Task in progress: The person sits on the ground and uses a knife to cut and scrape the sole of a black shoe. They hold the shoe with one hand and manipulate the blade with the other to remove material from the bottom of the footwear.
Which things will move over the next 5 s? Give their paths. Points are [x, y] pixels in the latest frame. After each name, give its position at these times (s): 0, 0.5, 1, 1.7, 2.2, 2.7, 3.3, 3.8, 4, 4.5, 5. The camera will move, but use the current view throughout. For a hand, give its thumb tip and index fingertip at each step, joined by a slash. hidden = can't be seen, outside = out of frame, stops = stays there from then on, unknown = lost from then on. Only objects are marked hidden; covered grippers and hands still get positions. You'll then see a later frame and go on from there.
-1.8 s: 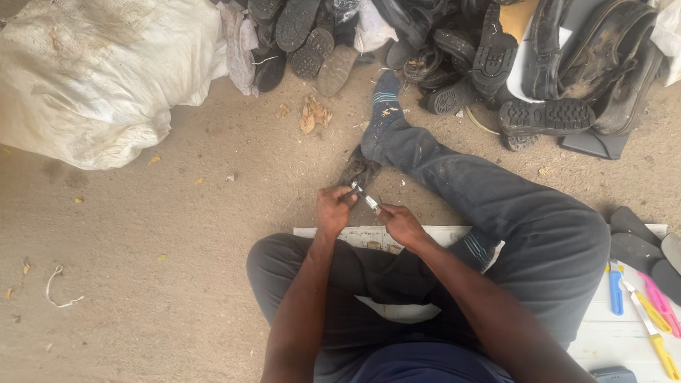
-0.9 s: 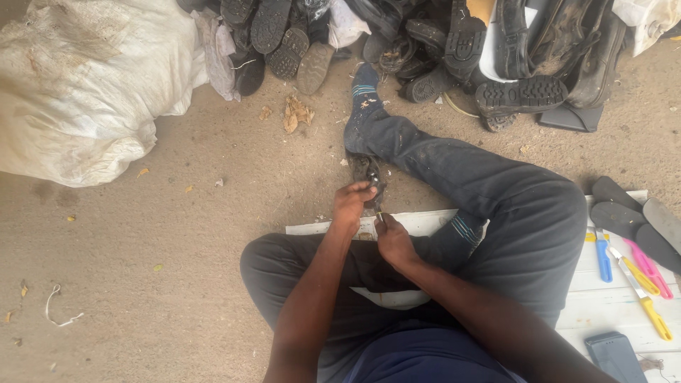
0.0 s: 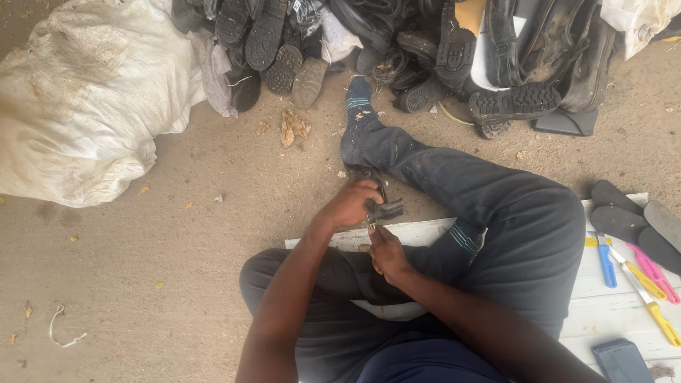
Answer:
knife with a steel blade: [371, 226] [393, 223] [375, 213] [376, 212] [377, 234] [379, 226] [374, 199] [376, 217] [379, 225] [372, 251] [373, 236]
black shoe with stitched sole: [371, 189] [342, 208] [336, 203] [347, 201] [344, 203] [345, 189] [350, 200] [348, 200] [348, 200] [352, 198] [366, 194]
left hand: [371, 209]/[382, 202] [367, 209]/[369, 204] [355, 178]/[354, 176] [338, 169]/[335, 167] [324, 168]/[323, 170] [356, 182]/[344, 180] [342, 189]/[330, 188] [340, 187]/[330, 187] [340, 185]/[330, 185] [338, 183]/[331, 185] [335, 184]/[337, 182]
right hand: [370, 230]/[365, 231] [392, 226]/[394, 222] [379, 218]/[381, 213] [375, 215]/[377, 209] [386, 246]/[388, 238] [383, 234]/[387, 229] [379, 206]/[382, 197] [384, 224]/[384, 227] [389, 233]/[389, 234] [378, 259]/[382, 260] [366, 245]/[368, 246]

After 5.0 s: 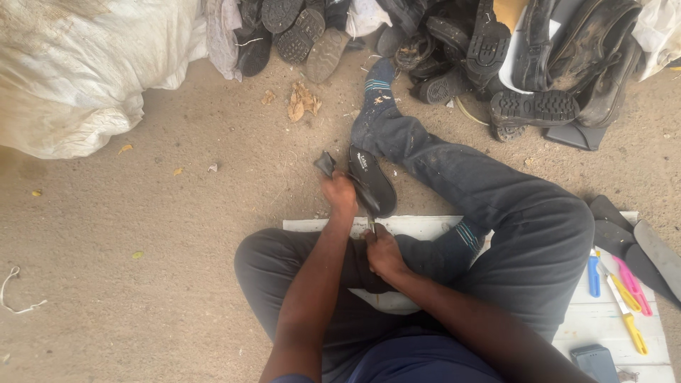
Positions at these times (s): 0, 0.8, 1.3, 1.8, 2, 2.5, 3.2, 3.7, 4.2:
knife with a steel blade: [372, 226] hidden hidden [376, 195] [352, 192] [393, 221] [394, 207] [398, 193] [394, 188]
black leather shoe upper: [332, 172] [341, 185] [343, 184] [333, 193] [337, 197] [302, 210] [350, 166] [347, 165] [354, 170]
left hand: [336, 168]/[338, 166] [341, 181]/[328, 179] [343, 186]/[333, 190] [340, 198]/[332, 204] [339, 199]/[330, 201] [316, 218]/[303, 215] [356, 177]/[342, 168] [359, 174]/[345, 173] [362, 186]/[340, 168]
right hand: [365, 234]/[365, 235] [356, 176]/[353, 165] [368, 196]/[361, 183] [390, 207]/[385, 196] [366, 199]/[362, 190] [411, 220]/[406, 217] [409, 216]/[406, 207] [406, 210]/[406, 200] [404, 206]/[401, 193]

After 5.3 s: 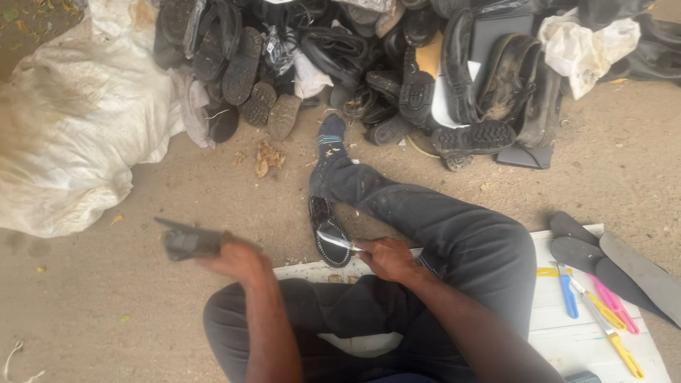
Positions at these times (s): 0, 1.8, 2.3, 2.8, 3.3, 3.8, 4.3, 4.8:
knife with a steel blade: [343, 244] [348, 215] [399, 161] [429, 87] [362, 214] [351, 227] [345, 233] [328, 213]
black shoe with stitched sole: [330, 232] [340, 233] [387, 133] [392, 88] stops
black shoe with strap: [416, 94] [416, 94] [416, 94] [419, 83] [298, 220] stops
left hand: [217, 224]/[193, 225] [332, 248]/[327, 256] [76, 152]/[61, 148] [318, 236]/[321, 234] [297, 233]/[287, 223] [317, 222]/[314, 216] [315, 215]/[311, 210] [318, 221]/[317, 216]
right hand: [358, 256]/[352, 240] [360, 229]/[363, 216] [382, 186]/[399, 187] [404, 127]/[425, 128] [351, 240]/[359, 244] [360, 246]/[367, 249] [353, 246]/[355, 233] [333, 222]/[335, 214]

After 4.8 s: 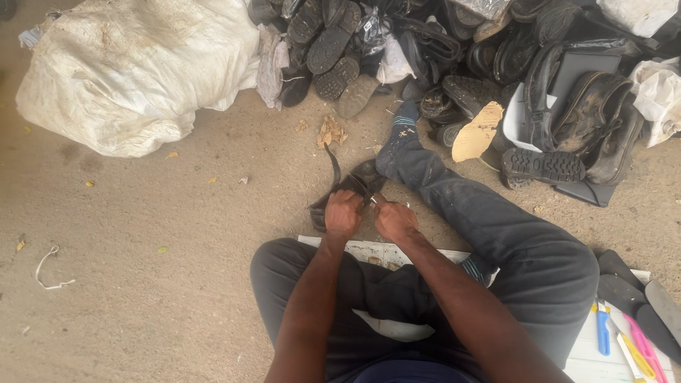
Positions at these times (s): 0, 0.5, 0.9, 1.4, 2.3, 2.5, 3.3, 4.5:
knife with a steel blade: [373, 200] [374, 210] [366, 208] [360, 233] [367, 254] [373, 248] [398, 248] [412, 226]
black shoe with strap: [349, 194] [353, 191] [352, 191] [353, 192] [359, 204] [366, 201] [378, 198] [394, 191]
left hand: [361, 205]/[362, 200] [355, 202]/[354, 199] [354, 201]/[352, 197] [353, 199]/[350, 195] [356, 235]/[352, 230] [370, 219]/[363, 217] [383, 210]/[384, 215] [382, 188]/[390, 188]
right hand: [377, 209]/[379, 203] [380, 223]/[381, 216] [373, 221]/[370, 221] [362, 237]/[360, 240] [372, 266]/[373, 268] [377, 256]/[378, 255] [399, 262]/[402, 259] [404, 244]/[402, 244]

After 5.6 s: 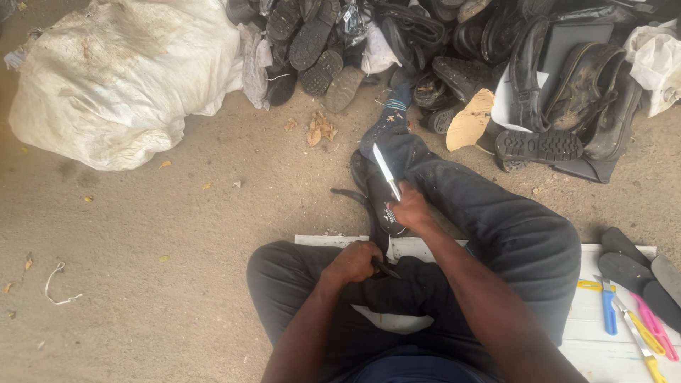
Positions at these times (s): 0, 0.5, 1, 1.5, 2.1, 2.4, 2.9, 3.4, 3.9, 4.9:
knife with a steel blade: [387, 174] outside [550, 198] [414, 225] [407, 215] [401, 204] [383, 228] [393, 219] [397, 213] [374, 234]
black shoe with strap: [376, 194] [378, 194] [346, 200] [339, 205] [340, 209] [339, 210] [341, 208] [343, 208] [351, 208] [353, 204]
black insole with white logo: [385, 200] [641, 252] [636, 269] stops
left hand: [371, 268]/[379, 262] [380, 232]/[382, 227] [387, 199]/[389, 191] [386, 187]/[383, 189] [385, 190]/[381, 189] [384, 192]/[382, 192] [367, 182]/[367, 186] [351, 174]/[354, 175] [375, 201]/[366, 197] [361, 193]/[362, 192]
right hand: [389, 204]/[400, 190] [624, 265]/[640, 264] [531, 234]/[536, 240] [423, 242]/[426, 250] [412, 228]/[413, 235] [403, 213]/[405, 219] [391, 235]/[390, 230] [394, 232]/[394, 233] [401, 227]/[402, 224] [378, 239]/[377, 245]

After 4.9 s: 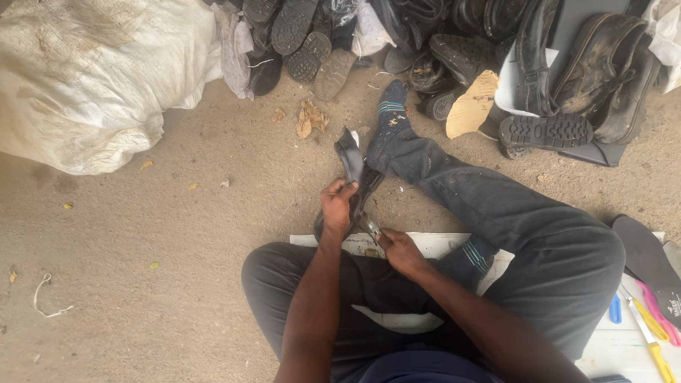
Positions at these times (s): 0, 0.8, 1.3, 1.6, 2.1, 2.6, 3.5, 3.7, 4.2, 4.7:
knife with a steel blade: [372, 227] [381, 222] [393, 236] [383, 235] [385, 263] [370, 262] [359, 235] [343, 222] [398, 214] [400, 197]
black shoe with strap: [349, 197] [364, 181] [366, 184] [365, 186] [368, 192] [367, 198] stops
black shoe upper with strap: hidden hidden hidden hidden hidden [326, 171] [322, 181] [323, 200] [287, 207] [298, 198]
left hand: [357, 185]/[357, 183] [366, 201]/[368, 196] [380, 198]/[379, 194] [377, 196]/[377, 193] [368, 192]/[366, 190] [349, 187]/[344, 189] [331, 207]/[325, 211] [327, 215]/[320, 222] [292, 214]/[271, 207] [286, 189]/[285, 176]
right hand: [376, 232]/[376, 237] [383, 218]/[379, 215] [395, 246]/[394, 249] [384, 245]/[386, 252] [388, 267]/[390, 267] [376, 277]/[374, 286] [363, 239]/[360, 227] [356, 231]/[351, 224] [406, 231]/[405, 218] [402, 218]/[407, 206]

